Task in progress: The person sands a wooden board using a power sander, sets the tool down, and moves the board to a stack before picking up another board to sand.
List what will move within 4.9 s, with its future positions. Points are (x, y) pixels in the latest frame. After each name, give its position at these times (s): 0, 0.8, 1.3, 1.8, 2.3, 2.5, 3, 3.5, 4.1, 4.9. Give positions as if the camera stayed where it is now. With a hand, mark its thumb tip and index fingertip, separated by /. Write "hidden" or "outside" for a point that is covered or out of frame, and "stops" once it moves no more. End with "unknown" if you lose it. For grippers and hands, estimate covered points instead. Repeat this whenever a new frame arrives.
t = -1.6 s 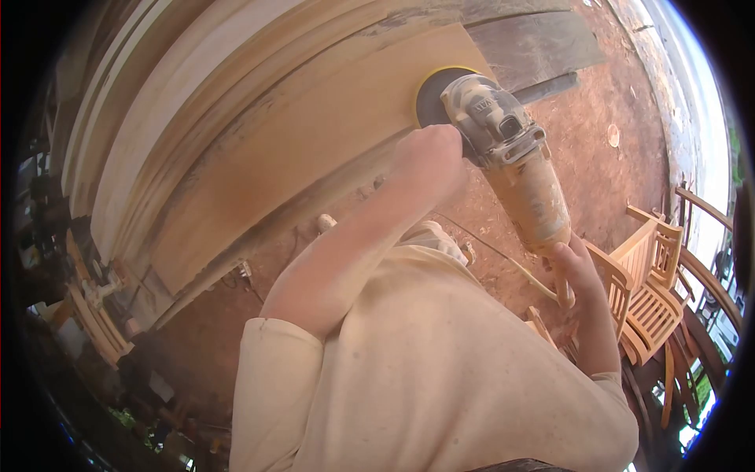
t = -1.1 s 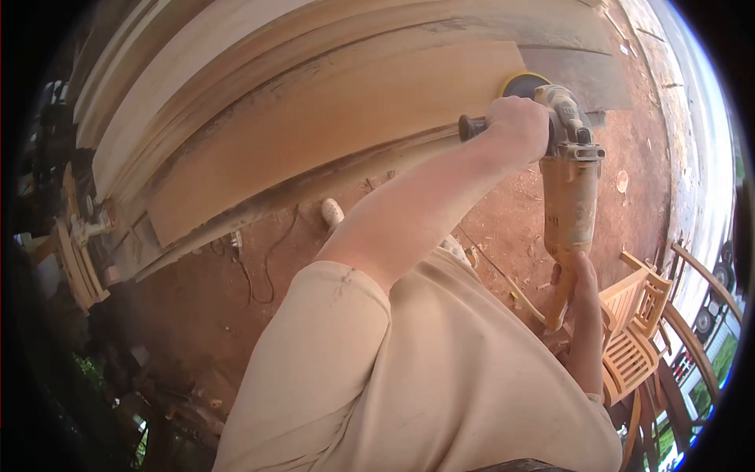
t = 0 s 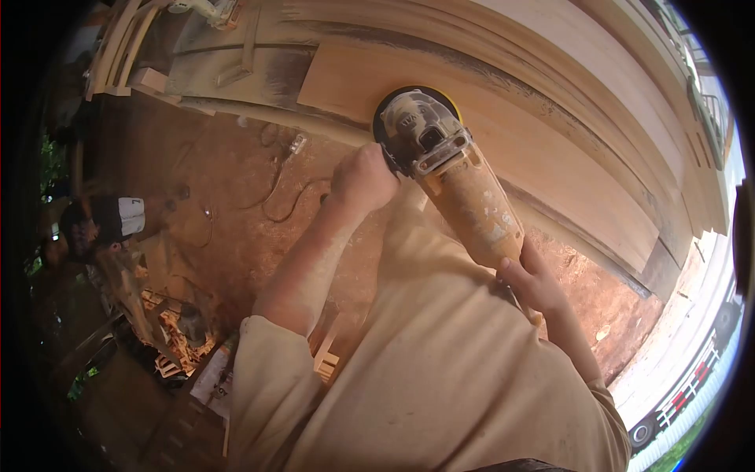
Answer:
yellow disc power sander: (458, 186) (438, 152) (584, 256) (623, 300) (642, 324) (642, 325) (626, 316) (576, 272) (499, 191) (522, 197)
left hand: (393, 165)/(386, 158) (375, 138)/(371, 132) (555, 226)/(543, 219) (618, 268)/(612, 259) (646, 293)/(643, 285) (649, 292)/(648, 286) (624, 280)/(623, 274) (542, 241)/(536, 232) (424, 155)/(413, 148) (450, 156)/(442, 146)
right hand: (504, 256)/(509, 222) (486, 221)/(494, 200) (595, 318)/(591, 295) (618, 347)/(608, 330) (628, 361)/(617, 351) (624, 358)/(616, 352) (609, 357)/(602, 345) (584, 328)/(579, 303) (546, 258)/(541, 231) (560, 270)/(558, 238)

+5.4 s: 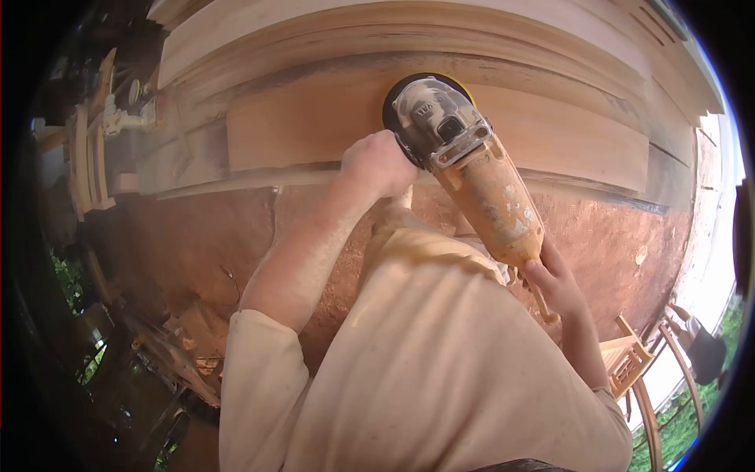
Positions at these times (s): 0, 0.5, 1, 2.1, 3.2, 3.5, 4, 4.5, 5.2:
yellow disc power sander: (481, 186) (461, 186) (492, 174) (329, 160) (209, 167) (232, 155) (320, 156) (434, 166) (579, 179)
left hand: (407, 160)/(396, 156) (391, 150)/(381, 146) (451, 112)/(442, 105) (274, 140)/(275, 137) (191, 169)/(191, 167) (205, 160)/(205, 159) (270, 143)/(266, 143) (384, 116)/(374, 114) (555, 109)/(543, 97)
right hand: (527, 260)/(523, 222) (488, 265)/(494, 231) (490, 261)/(492, 242) (372, 233)/(377, 224) (217, 205)/(241, 196) (261, 210)/(278, 201) (364, 241)/(374, 224) (451, 276)/(448, 260) (563, 268)/(545, 259)

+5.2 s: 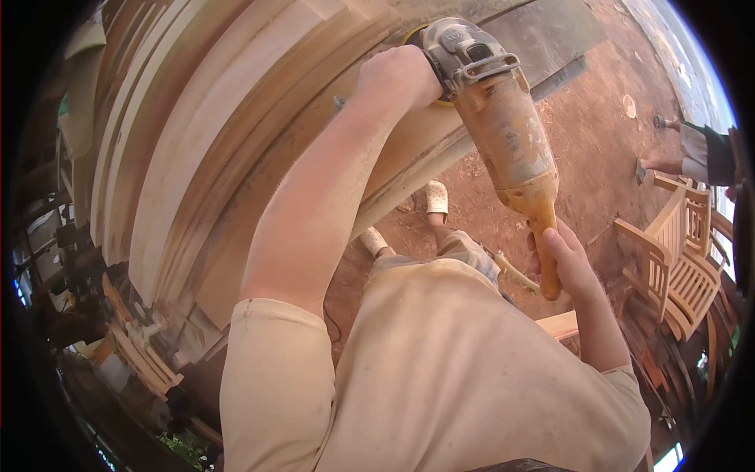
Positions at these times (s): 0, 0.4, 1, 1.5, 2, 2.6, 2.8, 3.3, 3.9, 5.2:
yellow disc power sander: (501, 124) (547, 113) (515, 181) (359, 269) (321, 274) (244, 320) (242, 322) (307, 290) (463, 174) (450, 175)
left hand: (428, 79)/(412, 76) (481, 57)/(466, 50) (445, 123)/(426, 118) (307, 275)/(293, 271) (273, 289)/(270, 288) (232, 325)/(225, 317) (230, 326)/(223, 320) (261, 301)/(258, 299) (384, 160)/(363, 162) (366, 135)/(356, 129)
right hand: (547, 224)/(529, 221) (576, 210)/(557, 209) (554, 273)/(535, 267) (447, 323)/(451, 292) (407, 313)/(403, 289) (291, 351)/(303, 331) (284, 352)/(297, 333) (380, 329)/(387, 307) (546, 261)/(529, 246) (497, 267)/(483, 258)

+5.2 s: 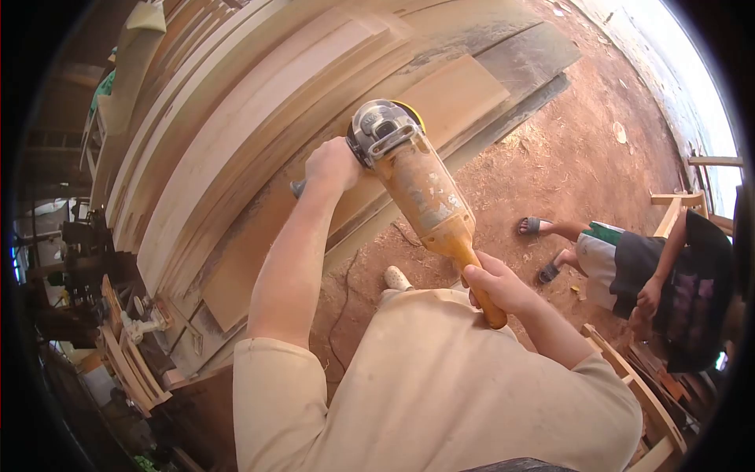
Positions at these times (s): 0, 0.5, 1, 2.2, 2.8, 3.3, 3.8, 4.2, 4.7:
yellow disc power sander: (420, 186) (288, 273) (238, 316) (395, 230) (522, 161) (549, 152) (435, 230) (379, 258) (287, 321)
left hand: (353, 158)/(347, 155) (246, 275)/(243, 272) (216, 319)/(213, 317) (333, 240)/(325, 240) (456, 127)/(442, 120) (489, 106)/(485, 103) (368, 216)/(362, 214) (317, 271)/(312, 268) (255, 335)/(252, 331)
right hand: (466, 263)/(456, 261) (346, 320)/(352, 321) (269, 351)/(284, 344) (481, 274)/(473, 272) (566, 229)/(553, 233) (580, 225)/(562, 225) (499, 300)/(487, 292) (460, 298)/(452, 292) (337, 345)/(345, 337)

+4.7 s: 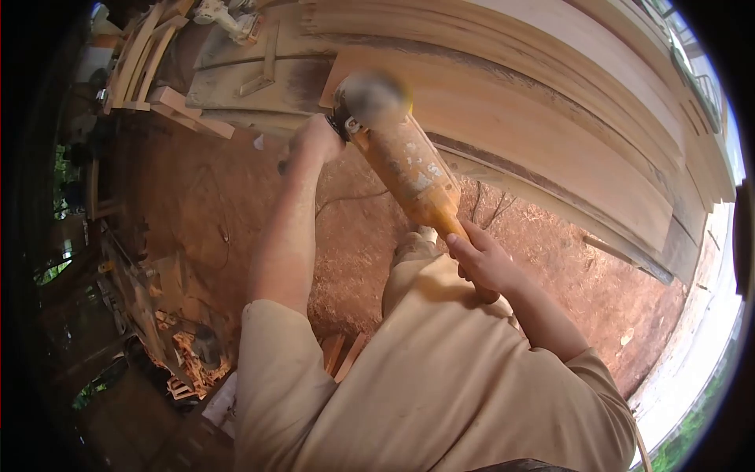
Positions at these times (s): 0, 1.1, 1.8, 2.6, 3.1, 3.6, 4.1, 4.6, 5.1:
yellow disc power sander: (403, 158) (552, 237) (645, 295) (650, 287) (594, 246) (443, 164) (363, 123) (488, 143) (613, 222)
left hand: (336, 132)/(332, 126) (481, 191)/(469, 185) (623, 241)/(616, 229) (640, 228)/(636, 212) (561, 181)/(551, 168) (380, 128)/(375, 121) (308, 107)/(312, 99) (417, 97)/(411, 93) (560, 153)/(547, 144)
right hand: (450, 232)/(445, 231) (555, 314)/(542, 301) (603, 356)/(592, 345) (614, 334)/(600, 329) (558, 320)/(546, 315) (487, 249)/(474, 244) (403, 183)/(406, 190) (501, 232)/(486, 234) (586, 298)/(568, 292)

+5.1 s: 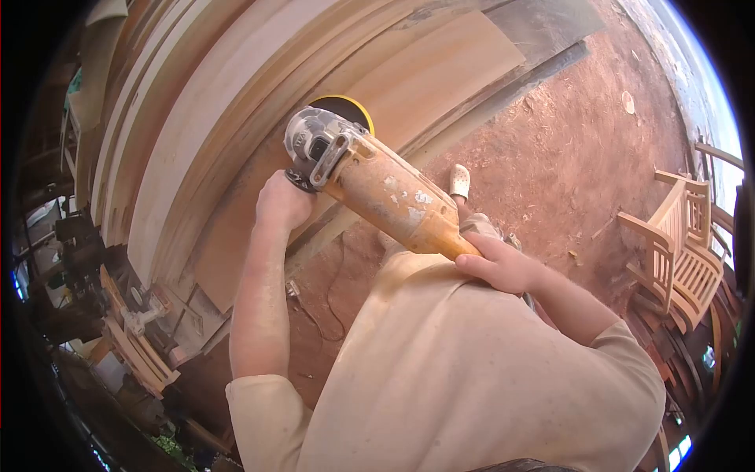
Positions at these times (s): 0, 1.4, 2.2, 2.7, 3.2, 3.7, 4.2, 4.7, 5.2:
yellow disc power sander: (380, 191) (501, 116) (539, 5) outside outside outside stops
long flat wooden board: (340, 136) (340, 136) (340, 136) (340, 136) (340, 136) (344, 153) (353, 167) (345, 182) (306, 155)
left hand: (310, 184)/(302, 186) (429, 120)/(416, 111) outside (495, 90)/(489, 118) (326, 202)/(331, 207) (282, 190)/(281, 203) (280, 200)/(279, 213) (243, 249)/(233, 277) (216, 237)/(217, 255)
right hand: (458, 257)/(454, 251) (565, 193)/(551, 179) (562, 75)/(567, 69) (590, 80)/(586, 70) (581, 64)/(580, 59) (481, 57)/(503, 35) (506, 73)/(523, 62) (538, 62)/(527, 55) (513, 8)/(504, 16)

